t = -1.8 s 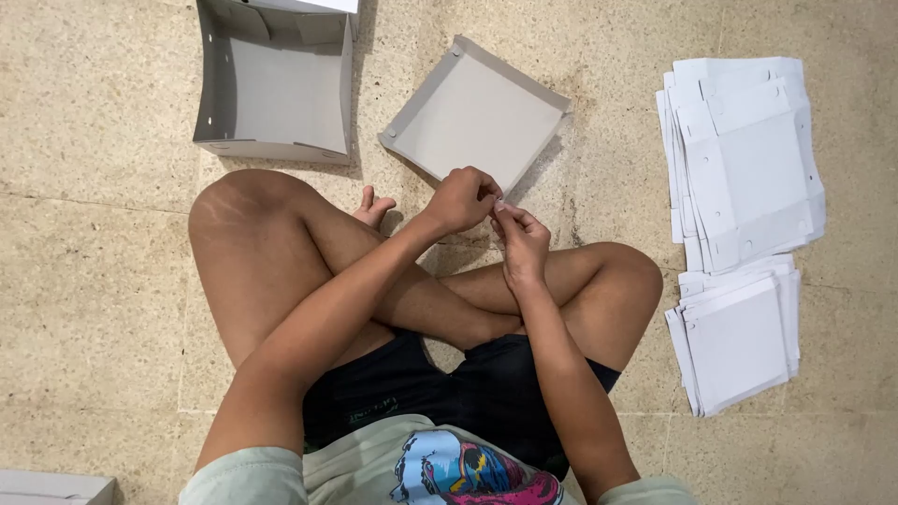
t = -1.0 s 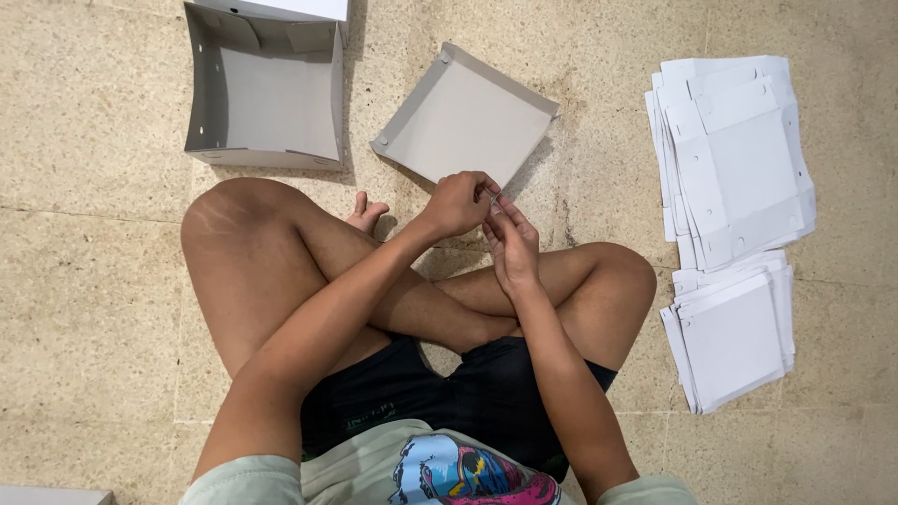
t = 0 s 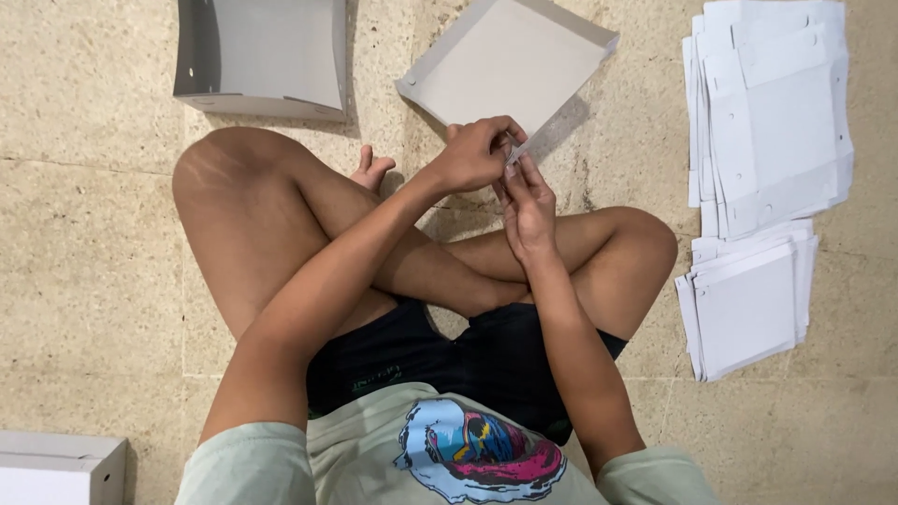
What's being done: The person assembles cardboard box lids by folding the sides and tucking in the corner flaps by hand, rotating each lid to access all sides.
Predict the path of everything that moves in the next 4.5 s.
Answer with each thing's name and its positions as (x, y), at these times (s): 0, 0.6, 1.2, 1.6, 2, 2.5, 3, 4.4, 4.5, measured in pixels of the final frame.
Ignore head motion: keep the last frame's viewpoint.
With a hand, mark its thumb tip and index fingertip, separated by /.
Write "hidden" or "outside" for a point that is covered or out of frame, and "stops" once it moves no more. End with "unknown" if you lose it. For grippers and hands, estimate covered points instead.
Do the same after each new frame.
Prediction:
shallow gray-and-white cardboard box lid: (507, 70) (511, 70) (511, 67) (495, 76) (512, 74) (544, 79) (548, 91) stops
left hand: (504, 152)/(521, 149) (507, 151)/(524, 146) (508, 156)/(514, 141) (509, 155)/(512, 157) (517, 166)/(515, 162) (481, 115)/(500, 112) (478, 98)/(489, 95) (481, 112)/(478, 107) (481, 117)/(474, 113)
right hand: (510, 171)/(518, 150) (511, 171)/(520, 150) (511, 171)/(522, 149) (513, 171)/(521, 150) (518, 173)/(529, 151) (542, 167)/(563, 148) (602, 159)/(610, 156) (598, 161)/(610, 150) (596, 160)/(608, 148)

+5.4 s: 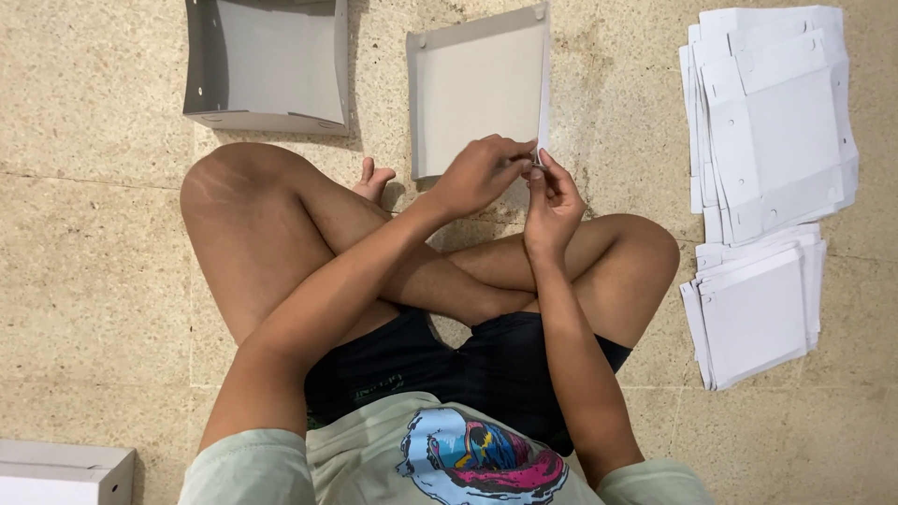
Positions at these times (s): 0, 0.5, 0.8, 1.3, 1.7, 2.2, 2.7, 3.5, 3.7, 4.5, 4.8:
shallow gray-and-white cardboard box lid: (480, 95) (469, 95) (464, 105) (462, 103) stops
left hand: (527, 163)/(537, 150) (527, 167)/(536, 161) (531, 171)/(541, 169) (531, 161)/(541, 158) stops
right hand: (537, 171)/(545, 150) (535, 172)/(550, 147) (519, 176)/(550, 148) (526, 176)/(548, 160) (535, 174)/(539, 171) (538, 169)/(536, 167) stops

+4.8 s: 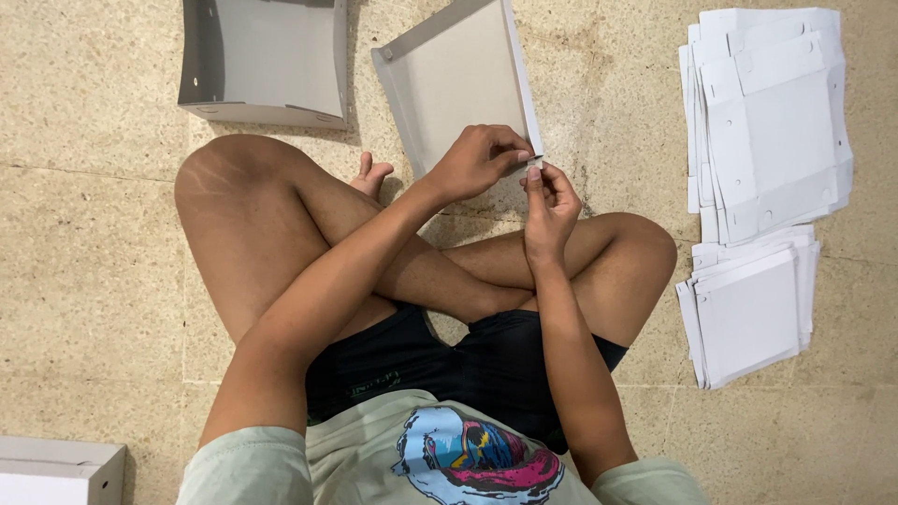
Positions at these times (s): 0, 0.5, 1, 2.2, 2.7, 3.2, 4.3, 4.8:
left hand: (528, 154)/(535, 155) (528, 155)/(534, 156) (527, 155)/(533, 157) (527, 158)/(528, 158) (525, 159)/(526, 162) (523, 157)/(523, 163) (519, 160)/(514, 166) (521, 160)/(516, 166)
right hand: (534, 170)/(530, 167) (531, 168)/(530, 165) (530, 169)/(529, 163) (526, 172)/(530, 166) (524, 171)/(547, 149) (521, 173)/(540, 147) (511, 178)/(533, 148) (512, 178)/(534, 148)

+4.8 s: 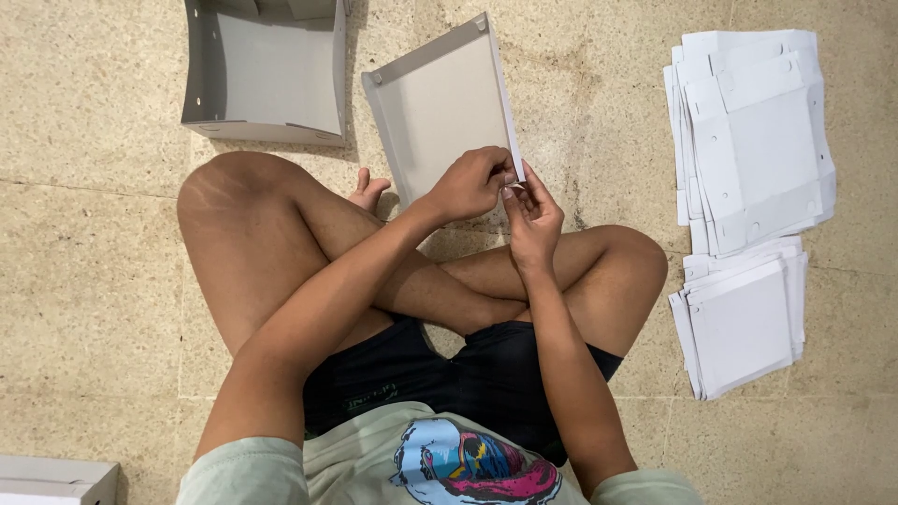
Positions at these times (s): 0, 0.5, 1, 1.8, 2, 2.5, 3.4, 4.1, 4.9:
shallow gray-and-white cardboard box lid: (442, 119) (442, 120) (443, 119) (449, 128) (449, 129) (488, 116) (530, 127) (533, 115) (519, 121)
left hand: (514, 175)/(509, 180) (514, 175)/(510, 180) (515, 178)/(516, 175) (518, 183)/(522, 184) (520, 181)/(521, 184) (513, 187)/(513, 192) (514, 217)/(505, 219) (501, 215)/(502, 221) (491, 195)/(503, 181)
right hand: (506, 192)/(527, 163) (507, 191)/(527, 163) (508, 191)/(529, 163) (513, 189)/(530, 167) (514, 187)/(528, 168) (531, 189)/(529, 172) (555, 185)/(555, 176) (545, 184)/(554, 174) (540, 183)/(548, 174)

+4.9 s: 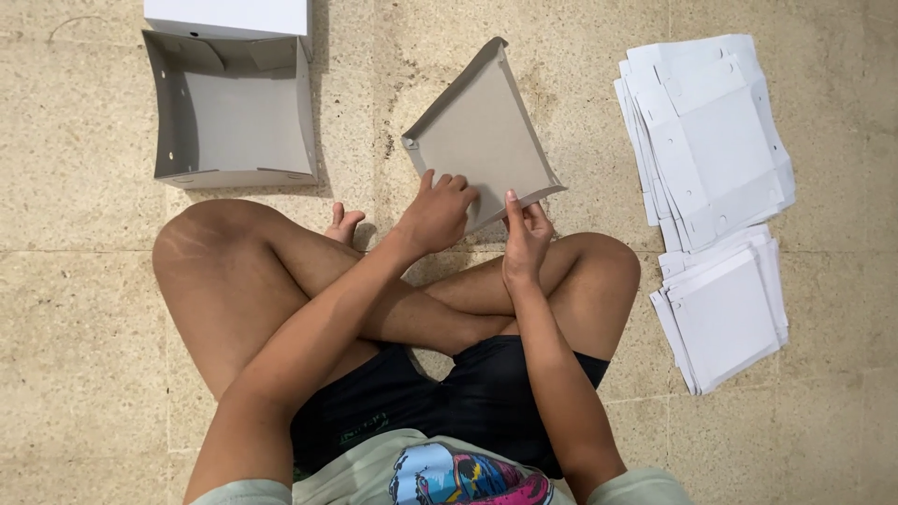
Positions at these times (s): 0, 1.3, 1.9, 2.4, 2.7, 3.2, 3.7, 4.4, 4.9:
shallow gray-and-white cardboard box lid: (481, 142) (507, 148) (490, 144) (492, 141) (490, 141) (514, 153) (503, 142) (489, 145) (490, 131)
left hand: (462, 214)/(472, 199) (459, 197)/(471, 191) (476, 211)/(482, 202) (498, 218)/(493, 215) (498, 214)/(495, 213) (477, 184)/(472, 160) (448, 172)/(437, 151) (434, 160)/(412, 133) (437, 149)/(406, 123)
right hand: (509, 197)/(516, 188) (509, 190)/(578, 174) (523, 203)/(540, 194) (518, 204)/(535, 193) (517, 203)/(531, 194) (501, 205)/(531, 189) (512, 193)/(531, 191) (525, 200)/(539, 190) (539, 202)/(538, 193)

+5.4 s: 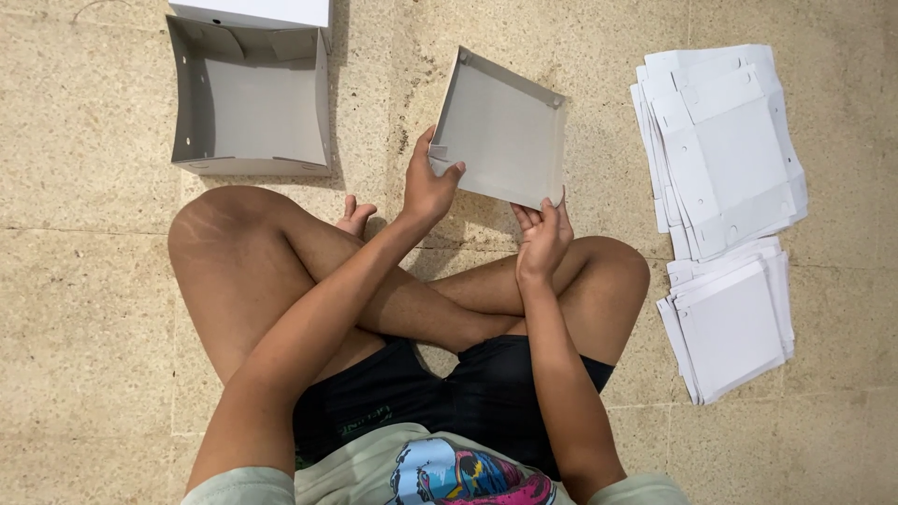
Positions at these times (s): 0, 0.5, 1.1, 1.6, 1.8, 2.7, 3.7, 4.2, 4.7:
shallow gray-and-white cardboard box lid: (501, 130) (496, 136) (503, 147) (494, 148) stops
left hand: (463, 164)/(435, 125) (459, 164)/(429, 130) (453, 159)/(439, 137) (439, 150)/(431, 128) (438, 149)/(432, 123) stops
right hand: (547, 200)/(553, 185) (553, 206)/(548, 186) (554, 202)/(557, 203) (547, 199)/(548, 203) (546, 202)/(545, 204) (543, 201)/(549, 191) (543, 204)/(538, 197) stops

